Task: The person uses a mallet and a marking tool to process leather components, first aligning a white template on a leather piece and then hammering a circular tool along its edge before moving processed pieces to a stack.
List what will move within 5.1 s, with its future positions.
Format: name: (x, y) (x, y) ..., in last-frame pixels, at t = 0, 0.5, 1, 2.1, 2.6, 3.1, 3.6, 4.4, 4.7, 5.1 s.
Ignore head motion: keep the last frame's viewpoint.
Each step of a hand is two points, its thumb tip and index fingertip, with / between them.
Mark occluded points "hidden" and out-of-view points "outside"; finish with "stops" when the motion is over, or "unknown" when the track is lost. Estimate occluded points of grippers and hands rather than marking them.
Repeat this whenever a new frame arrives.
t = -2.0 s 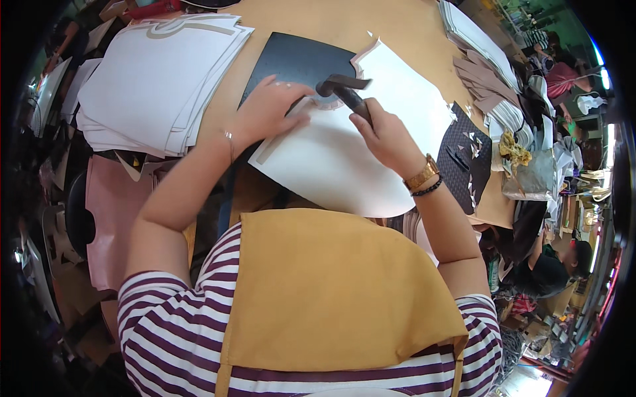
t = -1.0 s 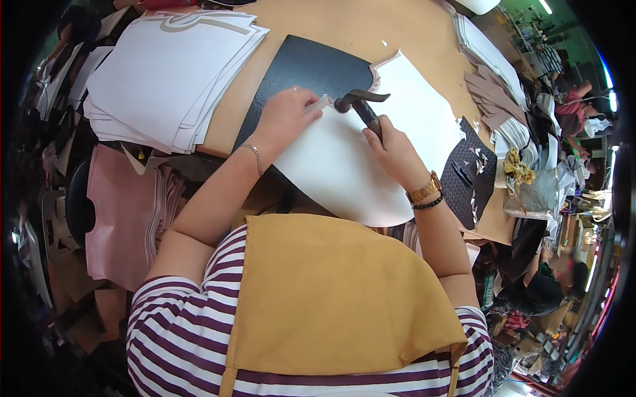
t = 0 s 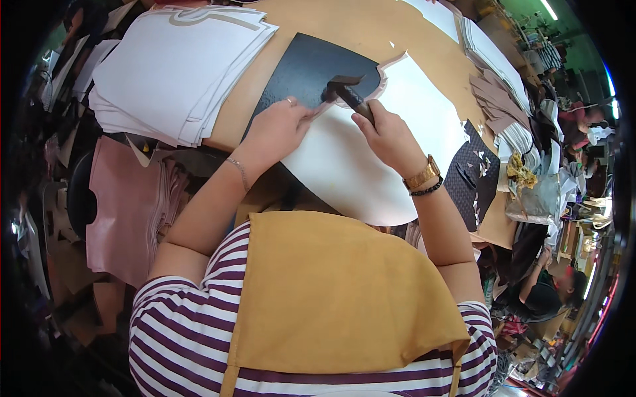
metal hammer with dark handle: (351, 97) (339, 105) (400, 70) hidden (481, 186) stops
pink leather panel with white backing: (366, 154) (365, 158) (375, 152) (375, 149) (78, 200) (309, 139) (309, 143) (125, 207) (138, 204) (142, 204)
left hand: (303, 125)/(307, 112) (291, 134)/(295, 123) (287, 137)/(289, 128) (310, 161)/(319, 163) (153, 112)/(155, 108) (363, 168)/(365, 142) (224, 95)/(205, 84) (90, 253)/(87, 260) (124, 242)/(108, 249) (108, 224)/(98, 221)
right hand: (355, 118)/(367, 116) (345, 126)/(359, 122) (400, 80)/(408, 87) (536, 210)/(529, 191) (555, 321)/(539, 343) (550, 329)/(543, 338) (551, 324)/(557, 318) (405, 155)/(408, 152) stops

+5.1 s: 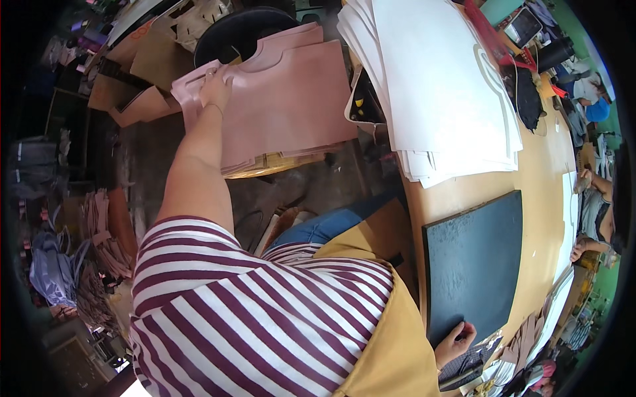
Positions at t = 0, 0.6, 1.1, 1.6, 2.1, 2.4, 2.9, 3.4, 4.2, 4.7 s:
pink leather panel with white backing: (278, 107) (262, 101) (309, 112) stops
pink leather panel with white backing: (442, 84) (442, 84) (442, 84) (442, 84) (442, 84) (461, 85) (530, 140) (479, 269) (475, 277) (474, 274)
small black thread snips: (470, 371) (470, 371) (470, 371) (470, 371) (470, 371) (470, 371) (470, 371) (466, 364) (473, 344) (473, 342)
left hand: (232, 78)/(228, 65) (211, 65)/(208, 58) (403, 59)/(405, 41) (312, 39)/(300, 20) (361, 18)/outside (480, 146)/(480, 104) (548, 115)/(523, 107) (400, 309)/(439, 320) (415, 329)/(444, 336) (415, 331)/(444, 338)
right hand: (462, 325)/(464, 324) (462, 326)/(464, 325) (459, 322)/(460, 323) (459, 324)/(461, 323) (456, 322)/(458, 322) (457, 322)/(460, 323) (456, 316)/(457, 319) (457, 361)/(464, 359) (471, 330)/(455, 334) (471, 329)/(457, 334)

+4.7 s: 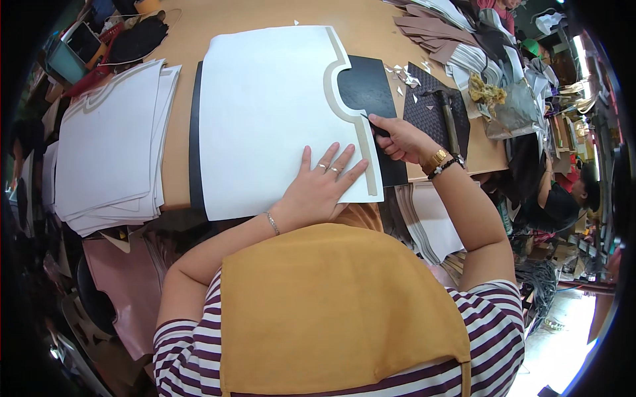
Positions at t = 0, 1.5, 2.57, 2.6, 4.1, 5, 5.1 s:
pink leather panel with white backing: (280, 124) (303, 160) (297, 180) (296, 176) (297, 166) stops
small black thread snips: (374, 123) (337, 123) (322, 137) (330, 128) (317, 115) (316, 106) (330, 88)
left hand: (346, 197)/(365, 161) (316, 140)/(305, 117) (284, 111)/(277, 102) (286, 111)/(279, 102) (296, 104)/(294, 107) (296, 109)/(295, 108) (295, 113)/(294, 109)
right hand: (370, 116)/(372, 136) (329, 132)/(334, 111) (325, 144)/(323, 129) (325, 137)/(324, 124) (316, 105)/(313, 124) (318, 97)/(311, 116) (324, 82)/(325, 91)

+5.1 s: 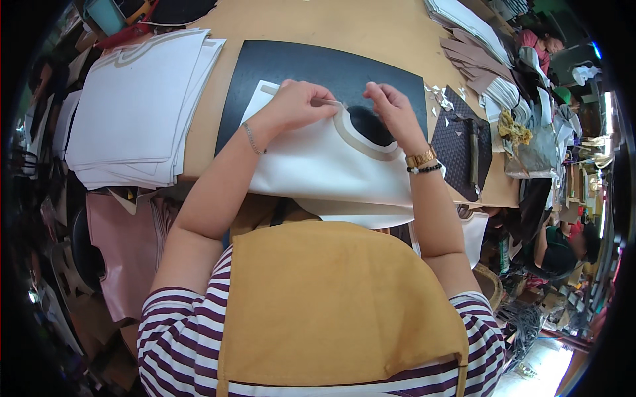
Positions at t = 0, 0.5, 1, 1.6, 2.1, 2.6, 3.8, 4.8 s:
pink leather panel with white backing: (323, 164) (329, 163) (331, 97) (298, 110) (297, 113) (297, 113) (295, 111) hidden
small black thread snips: (372, 94) (413, 111) (389, 181) (391, 135) (378, 131) (384, 128) (379, 121) (391, 91)
left hand: (331, 111)/(330, 107) (297, 100)/(300, 97) (356, 151)/(361, 120) (334, 205)/(358, 176) (339, 216)/(361, 180) (345, 224)/(362, 180) (345, 221)/(362, 180) unknown
right hand: (366, 87)/(364, 96) (417, 114)/(418, 103) (379, 182)/(376, 171) (389, 125)/(386, 145) (373, 123)/(382, 145) (379, 120)/(387, 141) (376, 114)/(384, 135) (388, 95)/(401, 96)

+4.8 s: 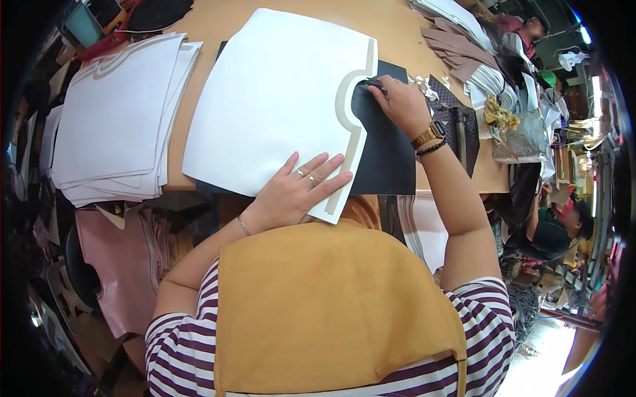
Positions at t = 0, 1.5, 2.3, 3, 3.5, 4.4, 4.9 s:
metal hammer with dark handle: (461, 137) (461, 137) (461, 137) (461, 137) (461, 137) (461, 137) (459, 124)
pink leather panel with white backing: hidden hidden (282, 109) (288, 100) (325, 142) (328, 157) (327, 154)
small black thread snips: (374, 84) (366, 86) (365, 87) (447, 124) (454, 139) stops
right hand: (371, 88)/(384, 89) (364, 88)/(376, 89) (362, 92)/(373, 91) (433, 129)/(445, 122) (393, 96)/(396, 81) (391, 97)/(387, 91) (451, 123)/(462, 119)

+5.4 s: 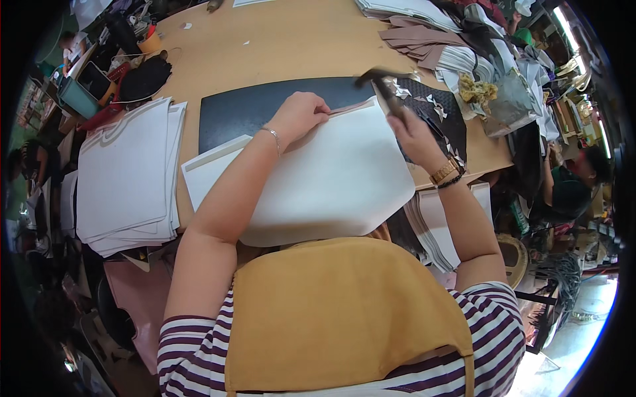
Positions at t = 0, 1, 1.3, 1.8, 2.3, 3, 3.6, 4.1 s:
metal hammer with dark handle: (389, 97) (350, 109) (342, 107) (347, 115) (352, 125) (341, 116) (343, 125) (344, 127)
pink leather panel with white backing: (318, 179) (308, 181) (306, 181) (305, 184) stops
left hand: (323, 117)/(325, 113) (299, 150)/(289, 130) (301, 152)/(287, 136) (301, 151)/(287, 146) (314, 131)/(307, 129) (314, 133)/(309, 133) (308, 141)/(304, 137) (303, 147)/(297, 139)
right hand: (389, 121)/(395, 122) (360, 126)/(371, 126) (353, 127)/(363, 127) (358, 131)/(371, 129) (360, 145)/(373, 144) (350, 132)/(364, 128) (354, 143)/(366, 140) (354, 146)/(367, 141)

